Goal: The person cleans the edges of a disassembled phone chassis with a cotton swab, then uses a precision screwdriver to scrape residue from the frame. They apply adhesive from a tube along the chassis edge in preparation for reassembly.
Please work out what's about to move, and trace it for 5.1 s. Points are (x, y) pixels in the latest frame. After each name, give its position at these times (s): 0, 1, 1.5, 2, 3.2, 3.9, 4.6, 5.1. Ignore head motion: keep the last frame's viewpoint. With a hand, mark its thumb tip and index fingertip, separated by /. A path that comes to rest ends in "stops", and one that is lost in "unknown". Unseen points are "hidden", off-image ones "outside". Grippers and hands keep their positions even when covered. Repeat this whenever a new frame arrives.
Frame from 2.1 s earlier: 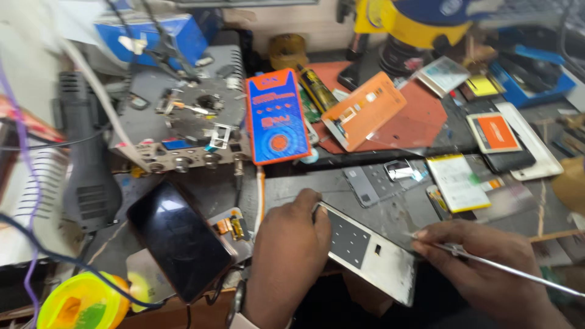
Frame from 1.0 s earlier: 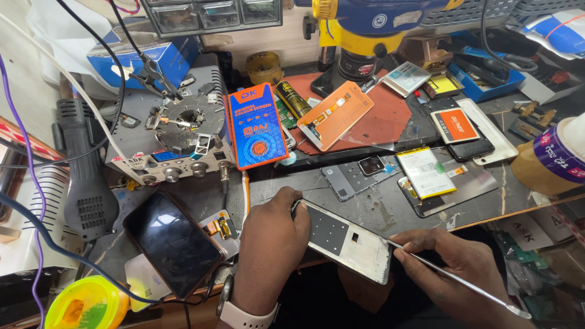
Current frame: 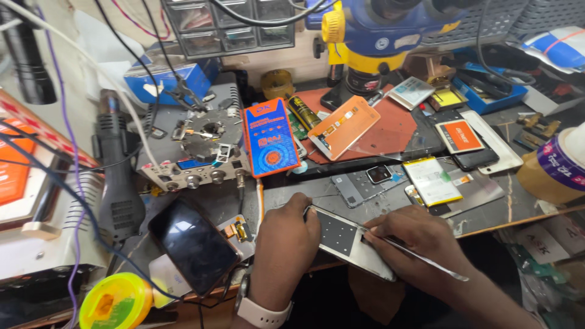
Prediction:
white and black phone chassis: (350, 241) (348, 240) (346, 242) (346, 244) (348, 248) (343, 253) stops
thin metal pry tool: (416, 256) (396, 238) (385, 239) (385, 241) (415, 254) (363, 234) (362, 235) (348, 226)
left hand: (314, 211)/(307, 202) (313, 209)/(307, 202) (313, 210)/(307, 203) (313, 211)/(306, 205) (306, 216)/(295, 209) stops
right hand: (373, 242)/(383, 241) (354, 231)/(356, 224) (347, 230)/(349, 223) (346, 230)/(347, 221) (363, 240)/(364, 231) (330, 227)/(334, 220) (328, 226)/(332, 219) (319, 222)/(323, 215)

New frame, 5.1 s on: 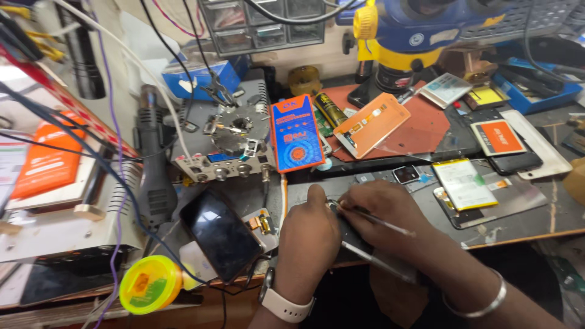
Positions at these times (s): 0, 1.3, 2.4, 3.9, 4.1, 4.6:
thin metal pry tool: (375, 219) (391, 209) (393, 215) (384, 211) (400, 213) (393, 218)
left hand: (329, 206)/(319, 199) (347, 223)/(320, 206) stops

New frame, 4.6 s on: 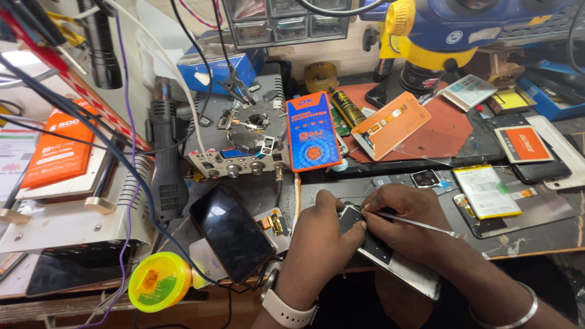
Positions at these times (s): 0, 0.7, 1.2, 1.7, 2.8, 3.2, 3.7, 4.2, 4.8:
white and black phone chassis: (385, 251) (386, 249) (402, 269) (391, 262) (366, 226) (344, 234) (341, 232) stops
thin metal pry tool: (411, 222) (421, 208) (424, 217) (428, 242) (492, 248) (501, 265) (475, 279) (465, 277) (452, 285)
left hand: (362, 222)/(335, 206) (361, 223)/(334, 203) (369, 235)/(354, 221) (360, 223)/(345, 206) (367, 225)/(357, 201) (355, 233)/(349, 206) (354, 229)/(348, 205) (349, 228)/(345, 210) (347, 223)/(343, 205)
right hand: (368, 218)/(373, 212) (368, 200)/(369, 193) (378, 196)/(371, 188) (386, 220)/(386, 194) (422, 232)/(412, 219) (430, 216)/(416, 207) (419, 258)/(423, 251) (409, 253)/(415, 247) (405, 255)/(406, 247)

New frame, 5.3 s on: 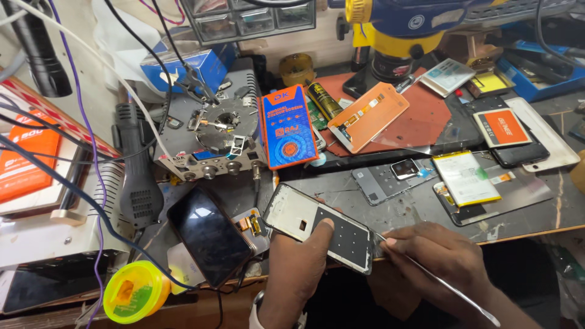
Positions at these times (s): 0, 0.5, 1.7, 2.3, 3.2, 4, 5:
white and black phone chassis: (318, 228) (316, 226) (374, 272) (294, 312) (322, 243) (347, 259) (320, 235)
thin metal pry tool: (439, 280) (421, 262) (375, 198) (333, 192) stops
orange and white toothbrush: (275, 180) (275, 180) (275, 180) (275, 201) (457, 288) (394, 241) (484, 249)
left hand: (327, 225)/(322, 206) (326, 220)/(327, 204) (383, 290)/(384, 261) outside/(318, 289) (327, 230)/(329, 209) (346, 241)/(346, 216) (322, 223)/(322, 202)
right hand: (385, 249)/(387, 241) (376, 237)/(380, 229) (388, 210)/(405, 214) (310, 216)/(287, 207) (497, 303)/(484, 285) (409, 255)/(411, 237) (498, 267)/(483, 240)

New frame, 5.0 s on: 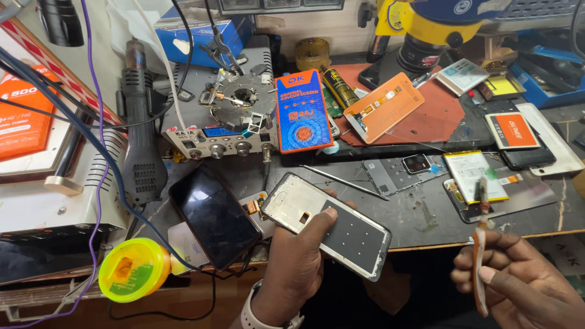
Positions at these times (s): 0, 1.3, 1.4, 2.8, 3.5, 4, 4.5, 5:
orange and white toothbrush: (481, 251) (409, 241) (413, 244) (419, 248) (435, 269) (430, 268) (432, 299) (422, 260)
left hand: (329, 215)/(329, 194) (269, 196)/(332, 197) (272, 194)/(332, 198) (274, 189)/(335, 193) (271, 191)/(335, 194) (264, 197)/(329, 193) (267, 203)/(328, 196) (262, 199)/(327, 194)
right hand: (490, 270)/(477, 243) (415, 255)/(408, 242) (418, 256)/(410, 236) (407, 261)/(377, 227) (417, 278)/(388, 245) (418, 282)/(391, 246) (423, 312)/(393, 277) (409, 271)/(388, 235)

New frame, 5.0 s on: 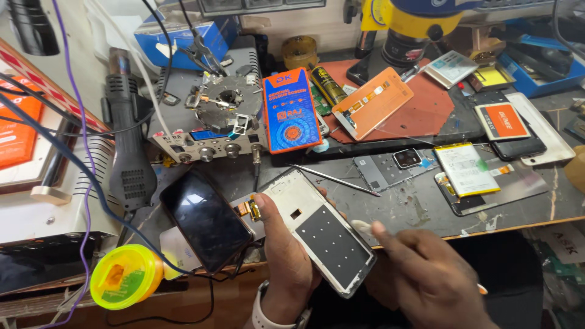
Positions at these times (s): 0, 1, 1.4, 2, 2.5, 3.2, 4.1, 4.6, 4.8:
white and black phone chassis: (315, 231) (336, 243) (335, 243) (331, 237) stops
orange and white toothbrush: (416, 256) (390, 210) (388, 209) (391, 221) (420, 190) (499, 112) stops
metal-handled precision knife: (413, 70) (413, 70) (413, 70) (413, 70) (413, 70) (413, 70) (420, 76) (443, 64) (455, 61)
left hand: (254, 200)/(319, 193) (281, 195)/(329, 180) (284, 190)/(328, 171) (276, 192)/(319, 171) (271, 198)/(328, 193) (267, 197)/(328, 197) (272, 199)/(331, 196) (274, 197)/(329, 190) (275, 197)/(328, 187)
right hand: (404, 267)/(381, 232) (383, 218)/(356, 183) (386, 218)/(359, 186) (376, 219)/(348, 185) (392, 193)/(367, 169) (442, 100)/(435, 81) (433, 101)/(422, 82) (459, 70)/(468, 59) (468, 65)/(479, 63)

